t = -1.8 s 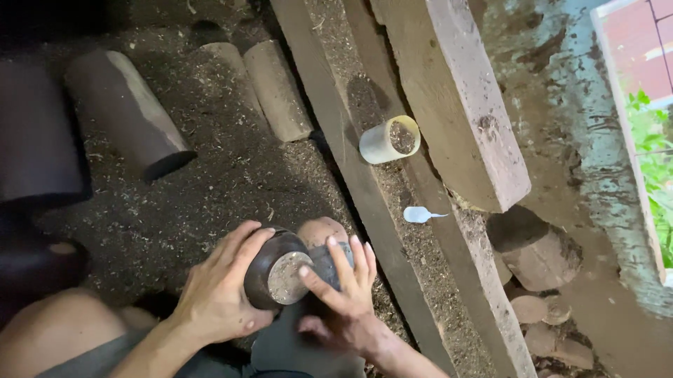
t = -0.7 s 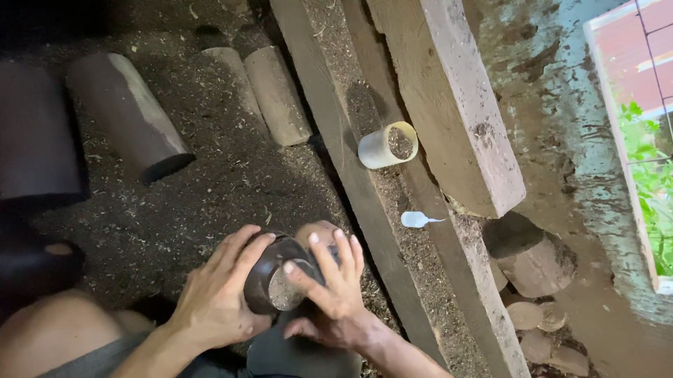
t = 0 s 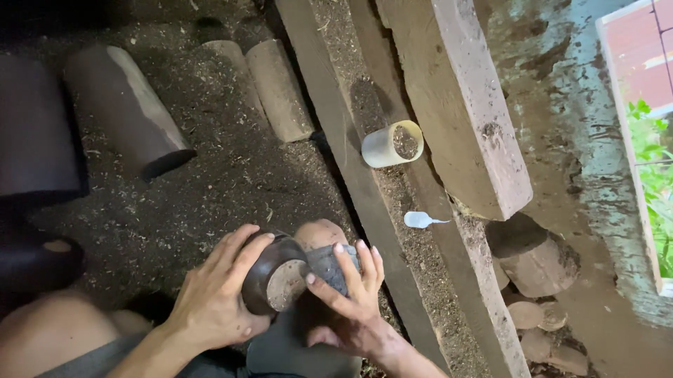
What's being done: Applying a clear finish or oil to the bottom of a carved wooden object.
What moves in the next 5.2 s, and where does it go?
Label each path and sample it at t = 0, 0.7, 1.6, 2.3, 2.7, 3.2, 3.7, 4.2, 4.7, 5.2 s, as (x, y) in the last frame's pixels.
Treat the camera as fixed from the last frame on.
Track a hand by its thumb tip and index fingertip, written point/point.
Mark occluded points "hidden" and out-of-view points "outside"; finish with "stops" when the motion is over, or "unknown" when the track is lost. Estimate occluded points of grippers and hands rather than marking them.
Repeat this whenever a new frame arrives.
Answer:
right hand: (302, 337)/(308, 280) (289, 331)/(294, 266) (291, 332)/(302, 267) (287, 336)/(289, 276) (294, 335)/(304, 272) (293, 334)/(298, 267) (295, 343)/(297, 286) (290, 344)/(290, 287) (280, 337)/(290, 269) (284, 343)/(296, 278)

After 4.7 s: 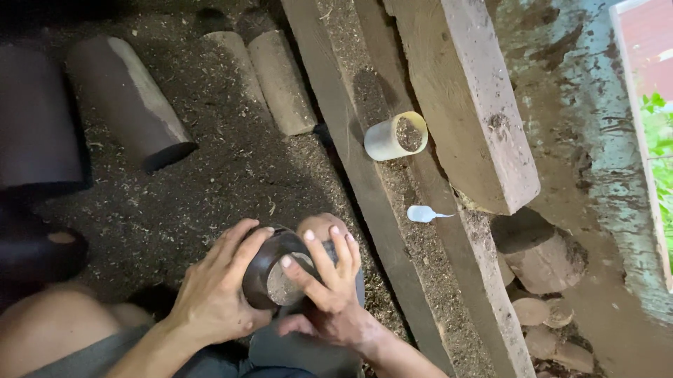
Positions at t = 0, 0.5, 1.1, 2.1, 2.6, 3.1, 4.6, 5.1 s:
right hand: (279, 331)/(290, 262) (284, 336)/(296, 272) (285, 347)/(288, 279) (291, 344)/(301, 280) (283, 360)/(286, 299) (297, 340)/(298, 270) (285, 353)/(285, 294) (318, 325)/(335, 266)

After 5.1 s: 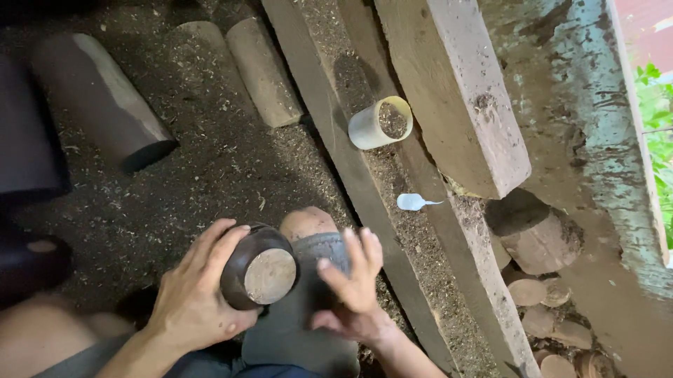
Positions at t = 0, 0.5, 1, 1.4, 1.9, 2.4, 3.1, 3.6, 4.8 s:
small white squeeze bottle with nozzle: (411, 202) (411, 202) (414, 204) (354, 275) (341, 296) (344, 301) (345, 294) (338, 285) (354, 294)
right hand: (304, 323)/(317, 262) (422, 214)/(445, 207) (406, 210)/(426, 206) (364, 296)/(373, 256) (349, 310)/(355, 278) (350, 312)/(355, 278) (351, 308)/(354, 278) (346, 295)/(353, 265) (368, 306)/(368, 279)

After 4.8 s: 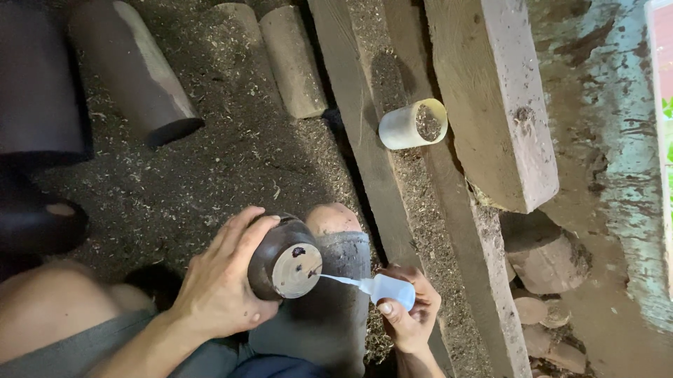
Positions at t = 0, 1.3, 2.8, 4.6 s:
dark wooden vase with pale base: (284, 258) (283, 258) (282, 256) (207, 144)
left hand: (270, 305)/(273, 212) (269, 306)/(272, 211) (273, 303)/(271, 210) (107, 160)/(138, 152)
right hand: (385, 306)/(386, 279) (383, 299)/(383, 272) (381, 299)/(377, 275) (233, 130)/(205, 97)

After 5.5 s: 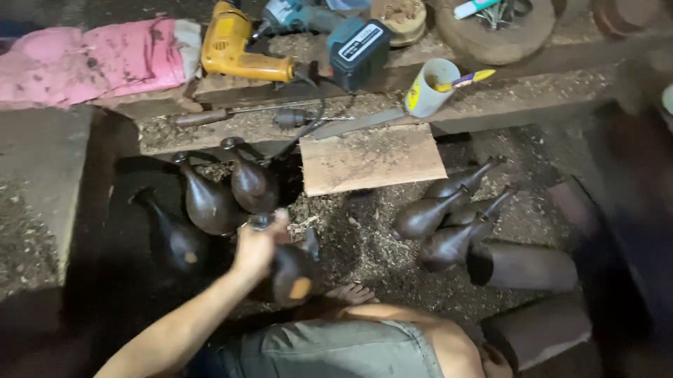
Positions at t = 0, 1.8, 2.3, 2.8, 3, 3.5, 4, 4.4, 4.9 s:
dark wooden vase with pale base: (289, 271) (240, 225) hidden hidden hidden hidden hidden hidden hidden
dark wooden vase with grey base: (423, 217) (423, 217) (423, 217) (405, 224) (429, 247) (538, 374) outside outside outside
left hand: (283, 216)/(282, 232) (232, 238)/(222, 241) (419, 220)/(412, 199) (449, 215)/(437, 204) (479, 233)/(460, 238) (577, 333)/(584, 368) outside outside outside

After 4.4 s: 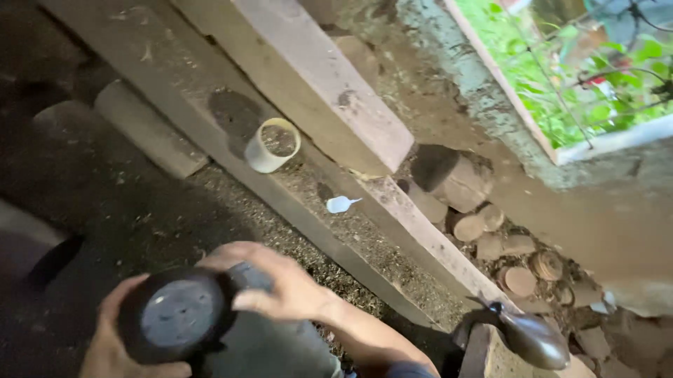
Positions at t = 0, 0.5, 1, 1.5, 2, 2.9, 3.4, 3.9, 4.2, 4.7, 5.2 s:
dark wooden vase with grey base: (177, 318) (183, 315) (186, 318) (185, 315) (190, 314) (186, 318) stops
left hand: (180, 361)/(140, 277) (187, 350)/(154, 271) (193, 367)/(156, 275) (188, 368)/(148, 279) (190, 370)/(153, 281) (196, 372)/(154, 283) stops
right hand: (234, 302)/(230, 249) (296, 152)/(297, 145) (289, 145)/(290, 134) (203, 302)/(204, 297) (225, 370)/(187, 321) outside/(202, 326) outside/(199, 335) outside/(215, 339) outside/(200, 342) outside/(215, 343) outside/(210, 328)

